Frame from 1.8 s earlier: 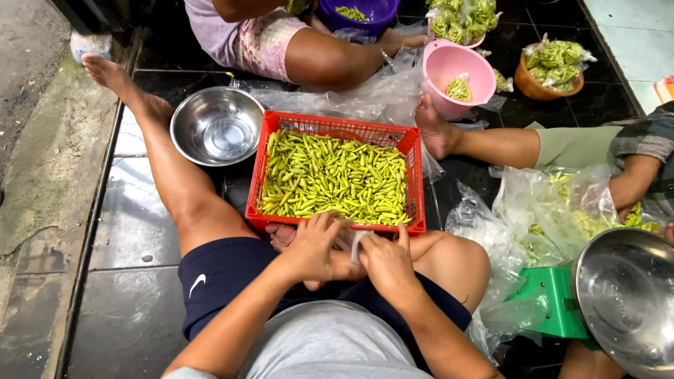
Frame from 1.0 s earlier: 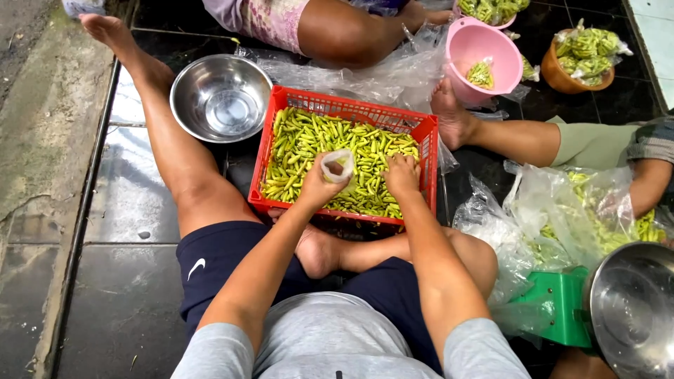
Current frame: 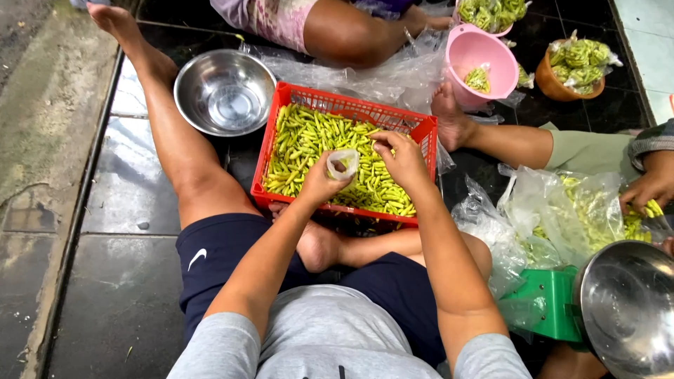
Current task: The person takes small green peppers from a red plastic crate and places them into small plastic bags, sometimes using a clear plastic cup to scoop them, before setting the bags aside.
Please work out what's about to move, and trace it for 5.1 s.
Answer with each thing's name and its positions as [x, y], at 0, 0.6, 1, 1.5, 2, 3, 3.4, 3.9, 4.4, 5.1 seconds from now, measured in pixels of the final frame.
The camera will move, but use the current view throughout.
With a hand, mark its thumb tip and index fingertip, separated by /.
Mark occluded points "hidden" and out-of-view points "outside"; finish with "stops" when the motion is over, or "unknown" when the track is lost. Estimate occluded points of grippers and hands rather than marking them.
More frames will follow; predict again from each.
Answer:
small clear plastic bag: [342, 165] [341, 165] [343, 166] [347, 171] [343, 171] [346, 170] [350, 184] [341, 182] stops
handful of green peppers: hidden hidden hidden [371, 183] [364, 162] hidden hidden hidden hidden hidden
handful of green peppers: hidden hidden hidden hidden hidden hidden hidden hidden [369, 186] [347, 171]
left hand: [353, 178]/[341, 159] [352, 178]/[339, 159] [352, 179]/[339, 159] [352, 185]/[344, 162] [352, 185]/[342, 162] [356, 182]/[345, 159] [351, 181]/[352, 172] [336, 177]/[334, 173] [339, 171]/[333, 171] [334, 168]/[332, 168]
right hand: [372, 150]/[369, 140] [342, 208]/[349, 184] [353, 202]/[355, 184] [368, 190]/[366, 181] [359, 172]/[356, 159] [367, 157]/[363, 157] [368, 203]/[374, 181] [359, 206]/[363, 188] [368, 197]/[365, 185] [345, 181]/[339, 165]

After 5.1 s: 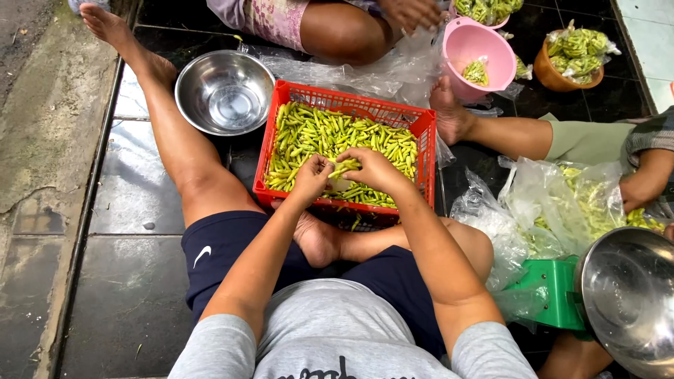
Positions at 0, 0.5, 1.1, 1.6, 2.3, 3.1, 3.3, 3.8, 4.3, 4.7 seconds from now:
small clear plastic bag: [338, 177] [339, 174] [337, 175] [345, 168] [342, 172] [347, 168] [346, 168] [347, 169] [346, 161] [348, 162]
handful of green peppers: hidden hidden hidden hidden hidden hidden hidden hidden [382, 166] [368, 151]
right hand: [344, 176]/[338, 160] [349, 161]/[349, 151] [344, 168]/[346, 162] [353, 157]/[357, 148] [351, 178]/[345, 167] [344, 197]/[355, 177] [350, 199]/[355, 186] [360, 204]/[361, 192] [377, 180]/[377, 173] [363, 164]/[363, 155]

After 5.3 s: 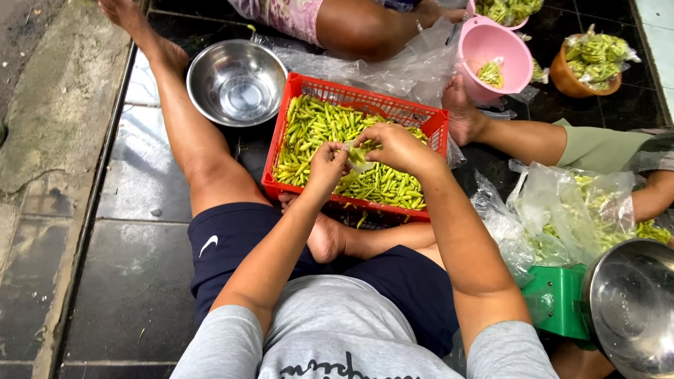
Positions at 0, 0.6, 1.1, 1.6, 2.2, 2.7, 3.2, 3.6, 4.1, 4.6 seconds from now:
small clear plastic bag: [358, 160] [365, 148] [364, 162] [363, 163] [363, 165] [357, 164] [364, 154] [368, 166] [371, 170] [387, 186]
left hand: [347, 148]/[344, 148] [353, 134]/[352, 133] [353, 151]/[350, 150] [350, 153]/[348, 152] [351, 153]/[349, 153] [348, 151]/[347, 150] [346, 139]/[343, 135] [331, 144]/[333, 143] [371, 187]/[370, 174] [373, 195]/[369, 208]
right hand: [364, 159]/[356, 144] [396, 184]/[404, 169] [387, 196]/[395, 179] [391, 191]/[387, 184] [367, 160]/[364, 145] [352, 151]/[354, 142] [379, 144]/[380, 139] [387, 139]/[390, 133] [396, 142]/[399, 131] [432, 130]/[433, 122]

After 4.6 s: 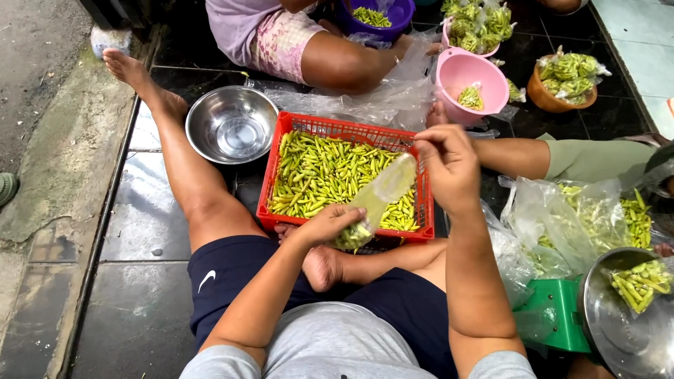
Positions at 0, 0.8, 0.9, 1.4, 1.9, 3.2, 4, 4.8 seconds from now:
small clear plastic bag: [374, 205] [375, 210] [379, 204] [364, 217] [379, 268] [370, 251] [377, 268] [374, 262]
left hand: [364, 215]/[361, 228] [367, 217]/[367, 223] [361, 217]/[356, 208] [342, 192]/[369, 206] [370, 267]/[390, 220] [373, 241]/[367, 202] [384, 255]/[392, 248] [372, 250]/[370, 224]
right hand: [407, 150]/[407, 144] [359, 213]/[355, 200] [370, 189]/[359, 198] [355, 222]/[343, 238] [367, 235]/[371, 240] [377, 251]/[376, 245] [381, 244]/[390, 249] [377, 269]/[374, 235]

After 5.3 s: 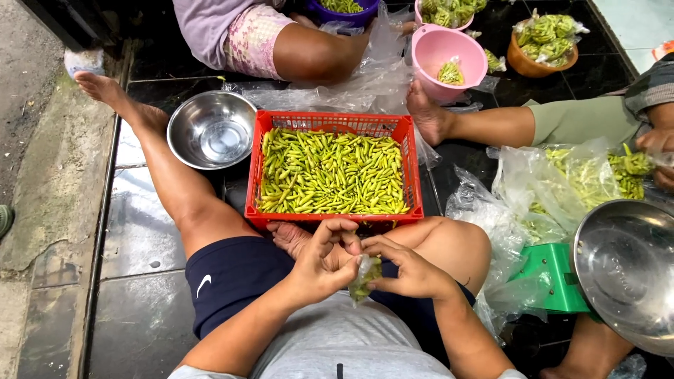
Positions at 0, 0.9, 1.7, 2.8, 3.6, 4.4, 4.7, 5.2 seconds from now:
small clear plastic bag: [365, 277] [448, 71] [421, 64] stops
small clear plastic bag: hidden hidden hidden hidden [356, 238] [345, 215] [359, 205] [350, 212]
crumpled bundle of clear plastic bags: [487, 219] [487, 219] [482, 205] [457, 172] [449, 174] stops
left hand: [361, 259]/[357, 222] [318, 251]/[316, 222] [322, 251]/[323, 230] [321, 252]/[322, 232] [346, 217]/[361, 223] [351, 217]/[346, 191] [340, 218]/[324, 215] [351, 211]/[345, 208]
right hand: [364, 282]/[356, 257] [490, 153]/[489, 158] [488, 179]/[495, 168] [460, 200]/[464, 202] [388, 272]/[379, 266] [351, 243]/[357, 215] [382, 205]/[389, 204] [355, 219]/[359, 216]

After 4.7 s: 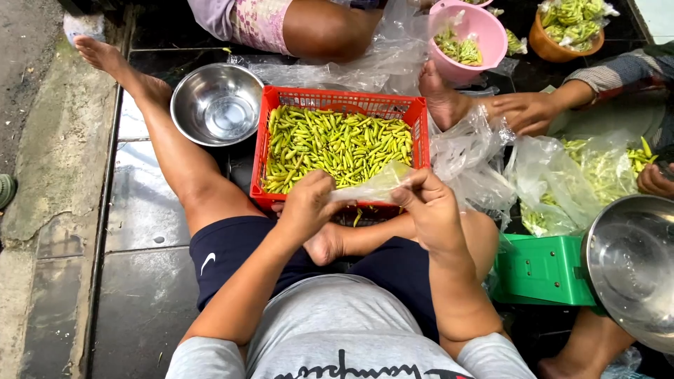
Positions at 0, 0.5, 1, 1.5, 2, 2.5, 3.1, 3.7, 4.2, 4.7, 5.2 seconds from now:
small clear plastic bag: [371, 187] [362, 194] [361, 175] [360, 193] [363, 196] [368, 188] [352, 204] [350, 209] [352, 198] [348, 193] [338, 154]
left hand: [350, 200]/[333, 196] [362, 194]/[357, 189] [354, 210]/[348, 205] [350, 206]/[347, 204] [351, 208]/[346, 205] [345, 208]/[343, 191] [345, 213]/[345, 202] [346, 215]/[342, 203] [346, 205]/[339, 203] [353, 214]/[354, 160] [354, 164]/[333, 135]
right hand: [395, 188]/[403, 188] [366, 201]/[371, 199] [364, 198]/[367, 192] [368, 203]/[365, 198] [360, 221]/[362, 204] [357, 218]/[361, 208] [357, 211]/[363, 208] [354, 214]/[356, 208] [353, 208]/[362, 187] [351, 194]/[349, 184] [379, 161]/[391, 136]

